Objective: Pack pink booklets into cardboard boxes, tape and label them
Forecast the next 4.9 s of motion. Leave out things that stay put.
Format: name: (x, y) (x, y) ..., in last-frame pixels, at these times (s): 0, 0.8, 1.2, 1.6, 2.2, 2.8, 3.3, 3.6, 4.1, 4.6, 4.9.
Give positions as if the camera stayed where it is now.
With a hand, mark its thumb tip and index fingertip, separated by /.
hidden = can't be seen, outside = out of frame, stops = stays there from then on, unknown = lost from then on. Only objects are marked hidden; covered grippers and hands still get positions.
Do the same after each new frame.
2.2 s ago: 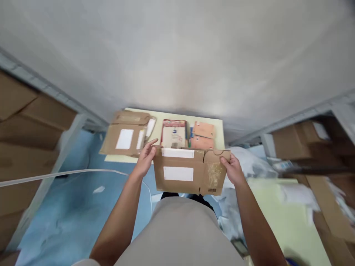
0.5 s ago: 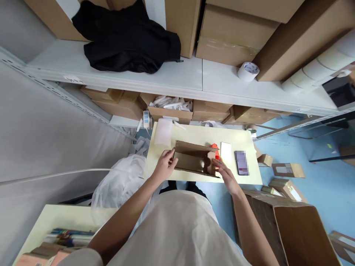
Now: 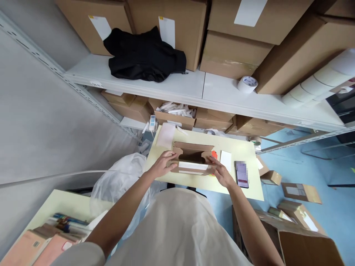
small cardboard box: (193, 159) (193, 161) (191, 162) (190, 163) (190, 167) (190, 167) (190, 166) (192, 164) (188, 159) stops
blue and orange tape dispenser: (214, 155) (214, 155) (215, 161) (218, 149) (204, 155) (209, 160) (207, 161) (207, 161) (220, 162) (231, 168) (233, 165)
left hand: (176, 165)/(179, 156) (186, 171)/(187, 154) (186, 174)/(188, 156) (187, 175)/(187, 157) (189, 149)/(190, 153) (165, 156)/(165, 160) (174, 160)/(168, 148) (180, 174)/(186, 149) (185, 173)/(191, 150) (203, 174)/(209, 158) (204, 174)/(206, 162)
right hand: (210, 171)/(205, 164) (213, 164)/(211, 158) (209, 168)/(210, 168) (229, 148)/(228, 157) (208, 149)/(214, 157) (212, 155)/(221, 164) (210, 155)/(217, 164) (211, 155)/(218, 164) (223, 156)/(228, 163) (232, 162)/(236, 169) (216, 161)/(221, 163)

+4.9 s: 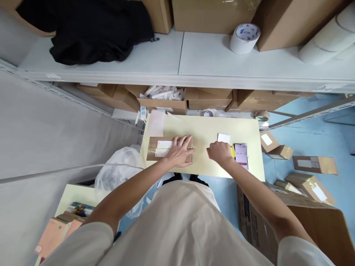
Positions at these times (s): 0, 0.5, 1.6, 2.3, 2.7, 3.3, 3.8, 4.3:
small cardboard box: (170, 149) (170, 151) (177, 148) (183, 150) (181, 152) (180, 157) (182, 145) (183, 147)
blue and orange tape dispenser: (227, 151) (214, 153) (211, 159) stops
left hand: (192, 165)/(195, 152) (164, 150)/(159, 135) (162, 141)/(164, 137) (165, 151)/(157, 139) (161, 150)/(160, 141) (169, 171)/(166, 149) (165, 152)/(161, 137) (157, 132)/(152, 129)
right hand: (207, 149)/(214, 151) (214, 162)/(214, 158) (200, 145)/(202, 139) (200, 154)/(210, 141) (208, 152)/(208, 144) (194, 170)/(202, 153) (191, 159)/(205, 143) (190, 159)/(203, 143)

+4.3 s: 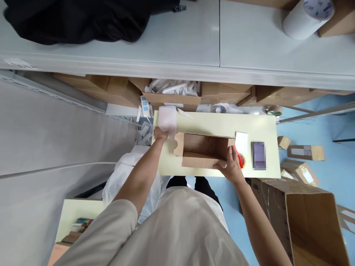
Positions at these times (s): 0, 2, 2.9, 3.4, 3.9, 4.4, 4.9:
small cardboard box: (204, 150) (208, 148) (204, 146) (207, 153) (206, 150) (205, 160) (205, 163)
blue and orange tape dispenser: (239, 159) (239, 159) (239, 159) (239, 159) (232, 160) (224, 161) (225, 164)
pale pink flat packet: (167, 120) (206, 148) hidden hidden hidden hidden hidden
left hand: (169, 132)/(162, 128) (191, 173)/(188, 143) (187, 146)/(183, 136) (193, 155)/(193, 142) (198, 161)/(200, 146) (197, 169)/(199, 155) (210, 150)/(210, 152)
right hand: (215, 164)/(230, 146) (227, 156)/(232, 139) (223, 149)/(232, 131) (224, 153)/(220, 145) unknown

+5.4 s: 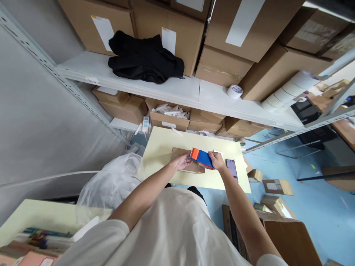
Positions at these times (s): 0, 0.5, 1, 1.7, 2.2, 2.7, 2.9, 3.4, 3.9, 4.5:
small cardboard box: (187, 162) (187, 162) (187, 162) (189, 159) (189, 155) (186, 153) (186, 153) (186, 152) (183, 154) (187, 157)
blue and orange tape dispenser: (202, 158) (204, 158) (200, 157) (203, 153) (218, 154) (217, 151) (223, 155) (213, 157) (216, 166) (219, 168)
left hand: (191, 151)/(191, 154) (188, 151)/(187, 153) (169, 154)/(169, 156) (184, 172)/(184, 148) (182, 166)/(180, 146) (200, 167)/(197, 148) (199, 168)/(200, 154) (202, 166)/(201, 150) (170, 158)/(159, 149) (173, 151)/(171, 149)
right hand: (209, 152)/(213, 160) (209, 152)/(214, 161) (205, 153)/(209, 162) (205, 151)/(209, 160) (217, 152)/(220, 160) (213, 153)/(216, 160) (217, 157)/(223, 162) (211, 159)/(215, 162) (212, 175)/(214, 168) (201, 154)/(202, 154)

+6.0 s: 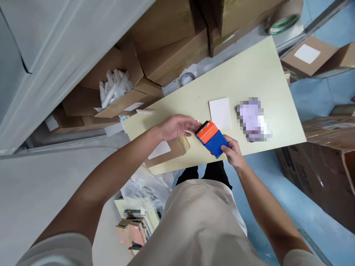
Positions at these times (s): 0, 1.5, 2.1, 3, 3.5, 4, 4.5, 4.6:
small cardboard box: (166, 149) (159, 147) (157, 139) (149, 141) (150, 137) (157, 136) stops
blue and orange tape dispenser: (212, 139) (193, 158) (181, 126) (184, 127) (190, 155) (183, 121) (198, 147) (194, 133)
left hand: (197, 117)/(200, 128) (168, 142)/(170, 129) (171, 130)/(167, 114) (168, 137)/(153, 117) (166, 133)/(149, 115) (168, 134)/(153, 113) (162, 134)/(143, 120) (158, 137)/(137, 126)
right hand: (220, 145)/(218, 146) (198, 148)/(191, 150) (182, 131)/(182, 117) (189, 131)/(184, 118) (195, 165)/(194, 146) (188, 127)/(182, 114) (201, 155)/(200, 138) (198, 141)/(196, 129)

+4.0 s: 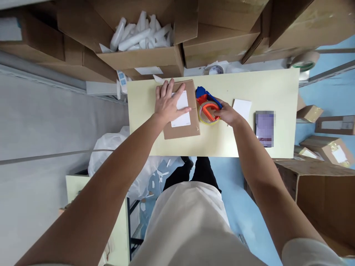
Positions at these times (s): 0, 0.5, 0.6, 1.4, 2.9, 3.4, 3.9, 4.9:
small cardboard box: (180, 110) (180, 111) (178, 112) (173, 113) (181, 119) (184, 124) (186, 125) (179, 125)
blue and orange tape dispenser: (209, 106) (212, 136) (214, 122) (187, 153) hidden hidden hidden hidden
left hand: (189, 113)/(184, 84) (183, 110)/(170, 86) (178, 112)/(161, 91) (191, 110)/(185, 90) (166, 142)/(158, 127) (158, 125)/(160, 126) (177, 113)/(169, 97) (232, 123)/(239, 114)
right hand: (213, 114)/(209, 99) (214, 145)/(216, 129) (217, 131)/(217, 119) (199, 155)/(187, 141) (218, 126)/(217, 104) (208, 123)/(210, 120) (228, 122)/(229, 116) (244, 122)/(239, 123)

